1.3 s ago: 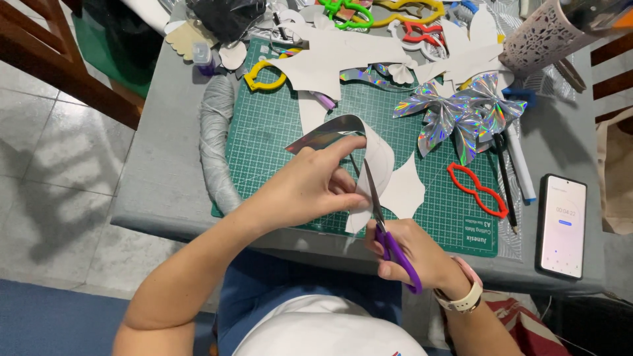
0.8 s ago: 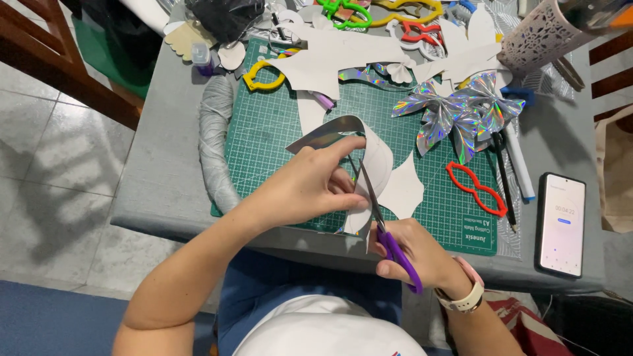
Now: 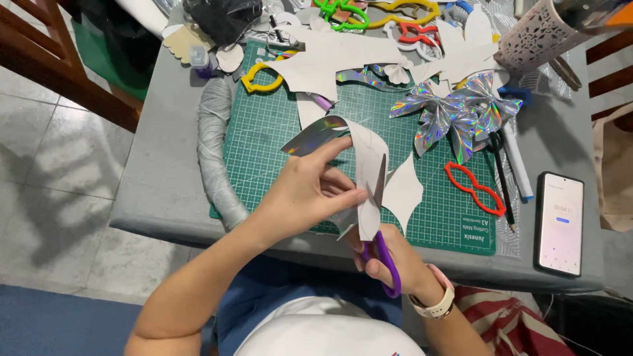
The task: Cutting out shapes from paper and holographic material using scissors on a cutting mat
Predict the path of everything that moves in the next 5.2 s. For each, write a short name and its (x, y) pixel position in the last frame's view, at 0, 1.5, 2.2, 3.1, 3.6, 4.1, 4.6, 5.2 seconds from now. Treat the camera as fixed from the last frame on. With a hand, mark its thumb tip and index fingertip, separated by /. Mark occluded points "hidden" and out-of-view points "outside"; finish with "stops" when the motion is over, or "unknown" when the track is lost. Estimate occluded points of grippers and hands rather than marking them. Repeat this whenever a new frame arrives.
white pointed wing-shaped cutout: (404, 192) (404, 192) (404, 192) (404, 192) (404, 192) (404, 192) (415, 201) (419, 207)
right hand: (369, 264)/(362, 253) (365, 261)/(358, 246) (371, 261)/(359, 248) (375, 265)/(365, 249) (375, 266)/(364, 248) (373, 267)/(370, 263) (373, 266)/(371, 274) (374, 268)/(364, 269)

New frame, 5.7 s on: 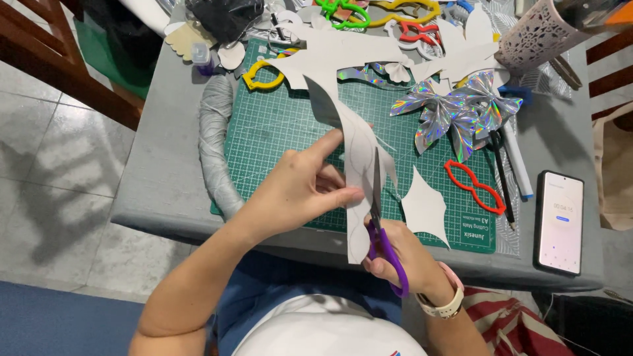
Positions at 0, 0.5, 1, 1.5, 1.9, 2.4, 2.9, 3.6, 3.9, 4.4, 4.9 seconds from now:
purple-handled scissors: (377, 225) (380, 219) (379, 215) (381, 215) (382, 215) (380, 214) (375, 216) (370, 205) stops
holographic sheet with white backing: (356, 146) (358, 144) (361, 141) (366, 141) (369, 142) (363, 145) (363, 145) (359, 144) (358, 149) stops
white pointed wing-shaped cutout: (423, 206) (424, 207) (425, 208) (425, 208) (425, 208) (425, 208) (425, 208) (429, 217) (429, 218) (427, 230) (427, 230)
left hand: (361, 200)/(354, 153) (360, 196)/(354, 134) (358, 191)/(357, 127) (358, 194)/(363, 129) (360, 196)/(363, 129) (362, 188)/(356, 127) (361, 189)/(354, 122) (352, 176)/(357, 180) (342, 174)/(342, 185) stops
right hand: (372, 262)/(369, 263) (374, 257)/(383, 247) (373, 255)/(379, 244) (378, 255)/(381, 241) (379, 256)/(387, 242) (374, 252)/(369, 248) (359, 245)/(350, 243) (349, 241)/(364, 233) (358, 241)/(372, 231) (356, 236)/(373, 231) (355, 229)/(373, 231)

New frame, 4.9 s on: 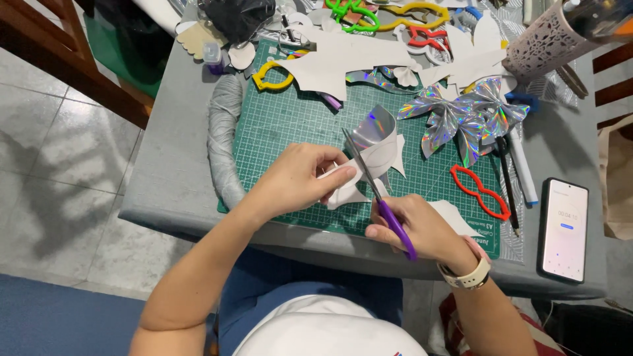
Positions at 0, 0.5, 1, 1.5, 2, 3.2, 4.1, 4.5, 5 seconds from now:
purple-handled scissors: (380, 201) (406, 168) (423, 168) (377, 225) (378, 223) (382, 227) stops
holographic sheet with white backing: (376, 148) (393, 162) stops
small white two-lobed bow cutout: hidden (351, 184) (373, 145) (371, 143) (378, 144) (372, 157) (368, 157) (372, 160) (373, 161)
left hand: (348, 172)/(348, 182) (352, 185)/(349, 176) (373, 182)/(371, 181) (369, 179)/(368, 186) (375, 183)/(373, 186) (378, 197)/(371, 200) (380, 197)/(369, 207) (380, 199)/(374, 206) (377, 194)/(372, 200)
right hand: (363, 229)/(380, 231) (374, 192)/(377, 193) (384, 180)/(386, 181) (356, 256)/(359, 247) (349, 257)/(356, 236) (370, 270)/(361, 252) stops

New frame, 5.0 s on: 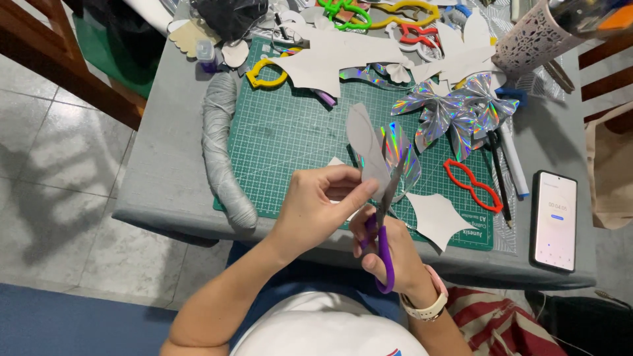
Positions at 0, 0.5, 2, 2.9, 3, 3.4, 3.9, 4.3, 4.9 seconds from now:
small white two-lobed bow cutout: (369, 153) (371, 155) (384, 162) (388, 168) (387, 168) (390, 175) (390, 177) (391, 176) (379, 181)
right hand: (369, 261)/(363, 246) (371, 255)/(365, 245) (365, 253)/(364, 243) (365, 255)/(367, 247) (364, 258)/(371, 250) (365, 261)/(369, 245) (365, 258)/(376, 248) (366, 253)/(379, 244) (357, 255)/(364, 245)

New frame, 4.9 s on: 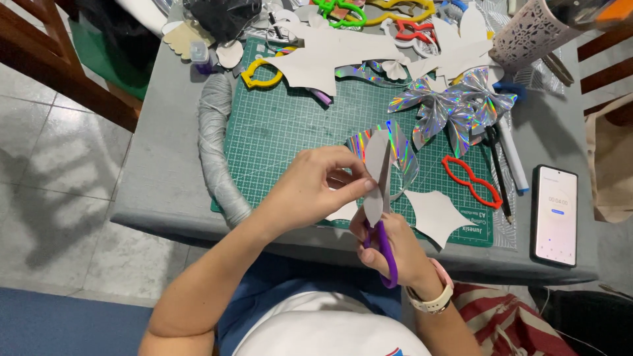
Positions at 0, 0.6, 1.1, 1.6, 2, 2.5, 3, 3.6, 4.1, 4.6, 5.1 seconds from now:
small white two-lobed bow cutout: (375, 180) (372, 182) (375, 184) (374, 186) (376, 186) (378, 189) (379, 192) (376, 197) (372, 200) (370, 202) (366, 205)
right hand: (354, 255)/(362, 244) (354, 250)/(362, 241) (353, 253)/(360, 237) (353, 244)/(362, 235) (359, 250)/(355, 237) (362, 250)/(350, 233) (363, 258)/(358, 236) (363, 258)/(365, 239) (365, 252)/(369, 247) (359, 253)/(358, 246) (361, 249)/(370, 250)

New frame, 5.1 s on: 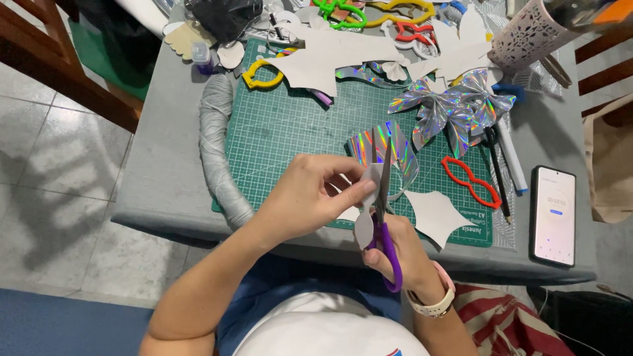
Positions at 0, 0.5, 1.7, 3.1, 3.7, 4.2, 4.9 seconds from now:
purple-handled scissors: (380, 214) (381, 212) (385, 214) (377, 211) (443, 209) (465, 227) (514, 299)
small white two-lobed bow cutout: (367, 205) (365, 206) (355, 216) (367, 215) (273, 125) (279, 137) (279, 137)
left hand: (369, 186)/(372, 188) (374, 182)/(375, 188) (373, 190)/(379, 190) (375, 185)/(371, 198) (327, 151)/(308, 144) (366, 195)/(355, 193) (347, 205)/(327, 150)
right hand: (362, 248)/(371, 249) (361, 248)/(362, 250) (368, 256)/(379, 246) (358, 236)/(360, 258) (408, 220)/(416, 229) (421, 230)/(434, 233) (483, 310)/(482, 285)

